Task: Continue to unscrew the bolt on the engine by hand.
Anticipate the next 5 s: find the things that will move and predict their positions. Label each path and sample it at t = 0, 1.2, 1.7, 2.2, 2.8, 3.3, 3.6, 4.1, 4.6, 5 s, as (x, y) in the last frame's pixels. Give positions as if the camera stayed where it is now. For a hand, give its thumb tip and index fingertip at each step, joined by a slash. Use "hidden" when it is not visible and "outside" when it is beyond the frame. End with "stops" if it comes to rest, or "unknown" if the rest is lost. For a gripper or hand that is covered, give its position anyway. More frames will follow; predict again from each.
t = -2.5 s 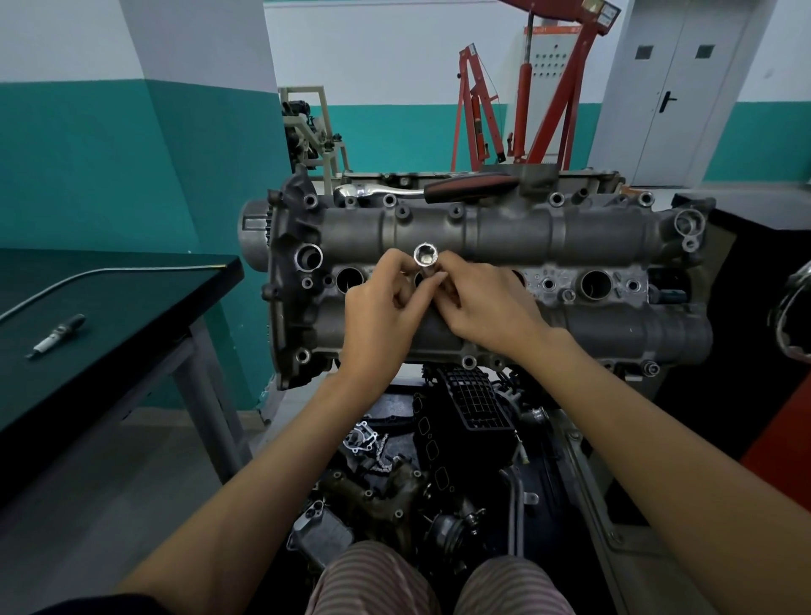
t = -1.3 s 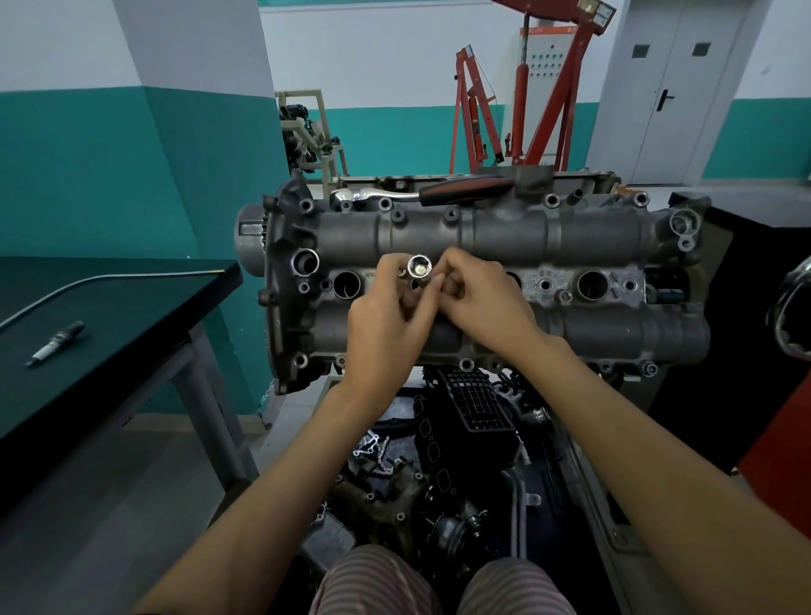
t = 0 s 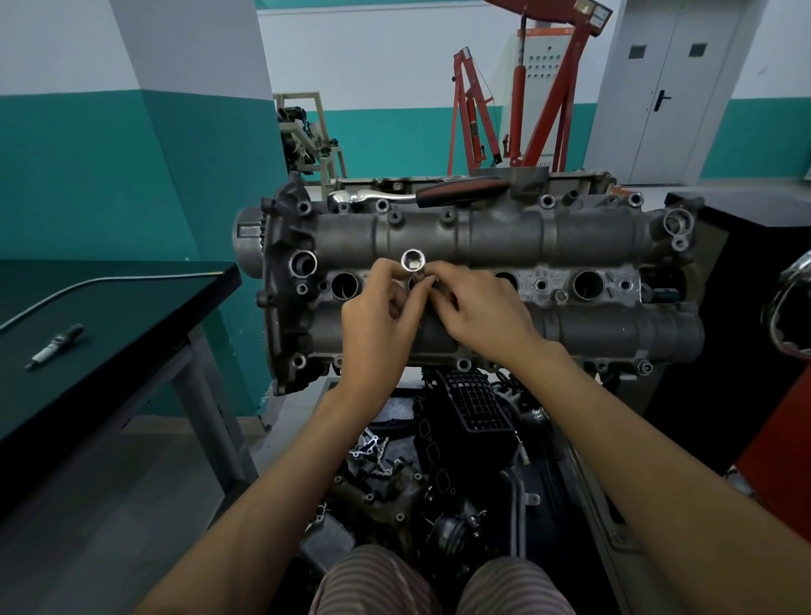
right hand: (423, 284)/(415, 261) (423, 288)/(430, 278) (419, 289)/(423, 268) (418, 290)/(422, 261) (425, 286)/(431, 278) (425, 284)/(423, 273) (416, 290)/(420, 246) (419, 289)/(419, 253) (418, 291)/(418, 262) (421, 287)/(411, 260)

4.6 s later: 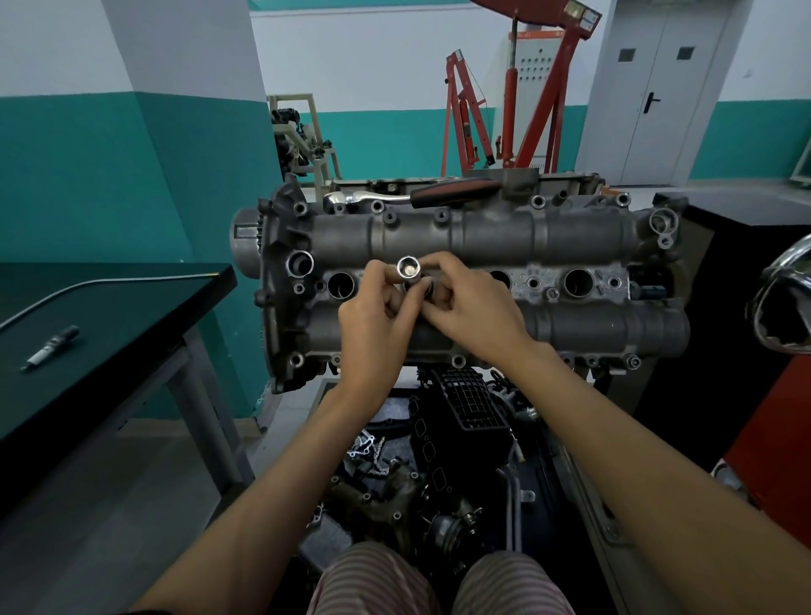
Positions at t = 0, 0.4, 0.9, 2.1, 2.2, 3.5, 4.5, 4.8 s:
left hand: (422, 279)/(409, 289) (419, 282)/(416, 275) (421, 279)/(417, 285) (425, 280)/(408, 294) (425, 284)/(422, 283) (427, 276)/(408, 299) (426, 275)/(409, 290) (431, 263)/(406, 303)
right hand: (413, 289)/(413, 262) (416, 286)/(406, 260) (416, 285)/(406, 256) (417, 289)/(422, 271) (421, 286)/(428, 280) (411, 293)/(422, 295) stops

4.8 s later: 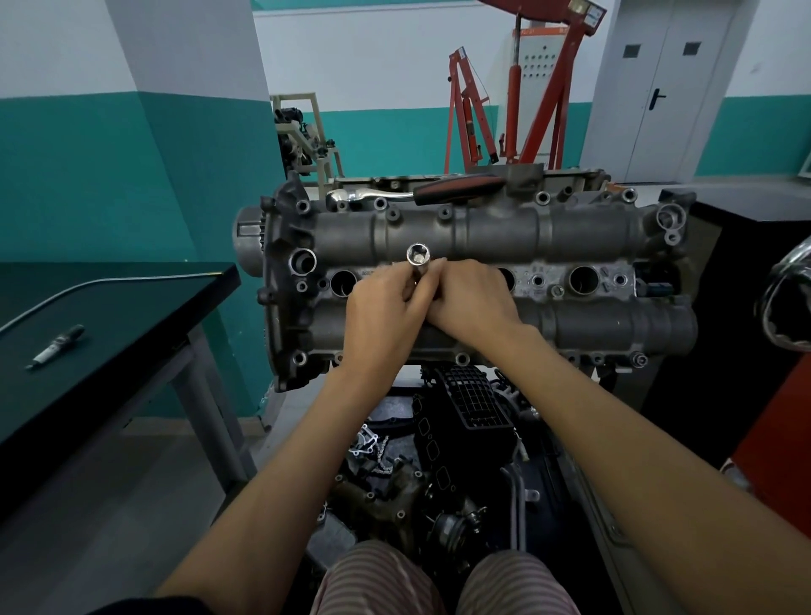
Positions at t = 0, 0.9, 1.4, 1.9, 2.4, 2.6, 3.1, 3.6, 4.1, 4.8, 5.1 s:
right hand: (417, 281)/(431, 294) (422, 281)/(432, 287) (422, 281)/(435, 289) (425, 280)/(437, 298) (420, 281)/(427, 288) (418, 283)/(431, 279) (418, 283)/(430, 278) (419, 281)/(428, 276) (420, 279)/(433, 287) (412, 281)/(433, 276) (420, 278)/(429, 274)

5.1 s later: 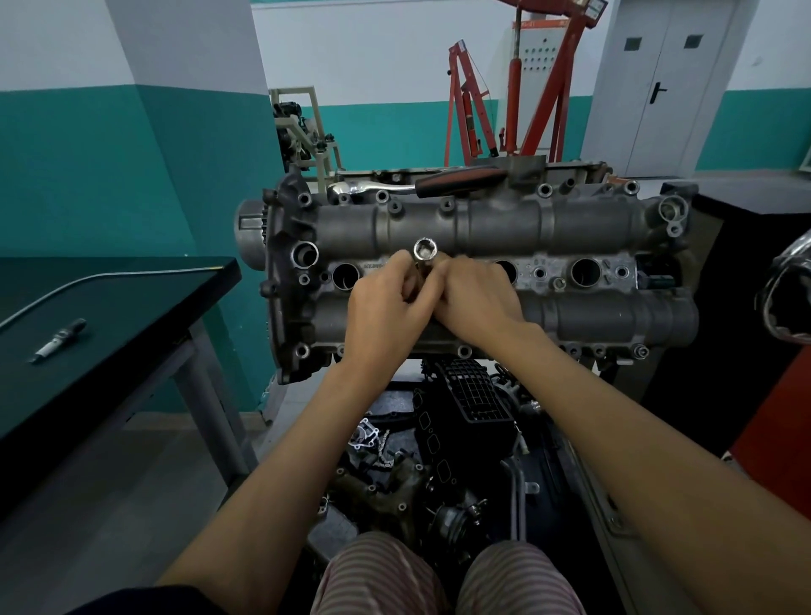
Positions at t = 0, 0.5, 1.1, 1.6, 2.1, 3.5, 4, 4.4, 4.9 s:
left hand: (439, 262)/(410, 298) (442, 261)/(410, 298) (434, 264)/(413, 285) (440, 258)/(416, 282) (442, 254)/(418, 285) (433, 260)/(418, 291) stops
right hand: (422, 270)/(430, 267) (419, 272)/(431, 271) (420, 272)/(434, 272) (425, 275)/(438, 284) (422, 274)/(435, 285) (418, 277)/(431, 270) (420, 273)/(432, 269) (426, 274)/(433, 281) (426, 274)/(433, 281)

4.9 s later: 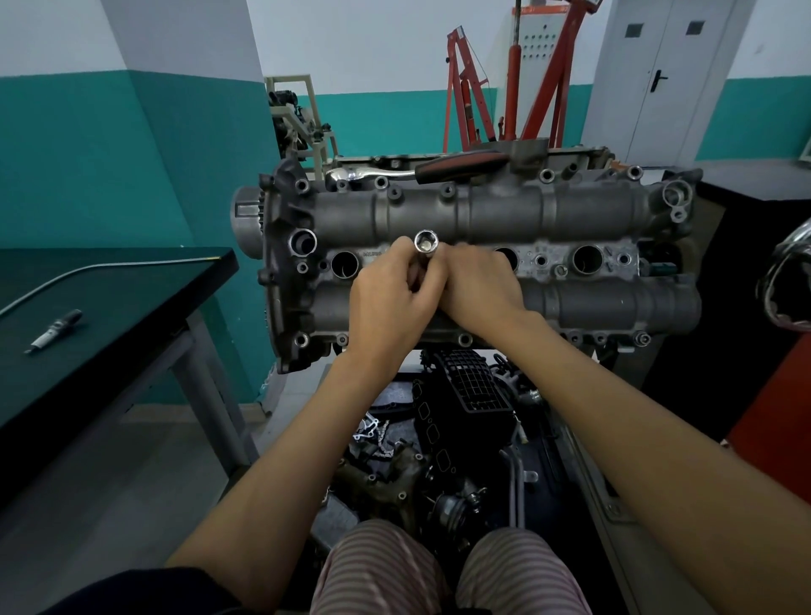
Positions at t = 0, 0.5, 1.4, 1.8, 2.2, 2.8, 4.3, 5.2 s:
left hand: (438, 249)/(416, 282) (440, 244)/(423, 285) (435, 246)/(418, 274) (439, 244)/(421, 283) (438, 249)/(424, 283) (439, 243)/(421, 280) (423, 258)/(414, 262) (426, 260)/(428, 253)
right hand: (426, 262)/(433, 269) (426, 260)/(433, 269) (422, 260)/(433, 263) (418, 263)/(431, 264) (426, 261)/(427, 267) (425, 259)/(430, 267) (412, 262)/(427, 269) (417, 257)/(427, 253)

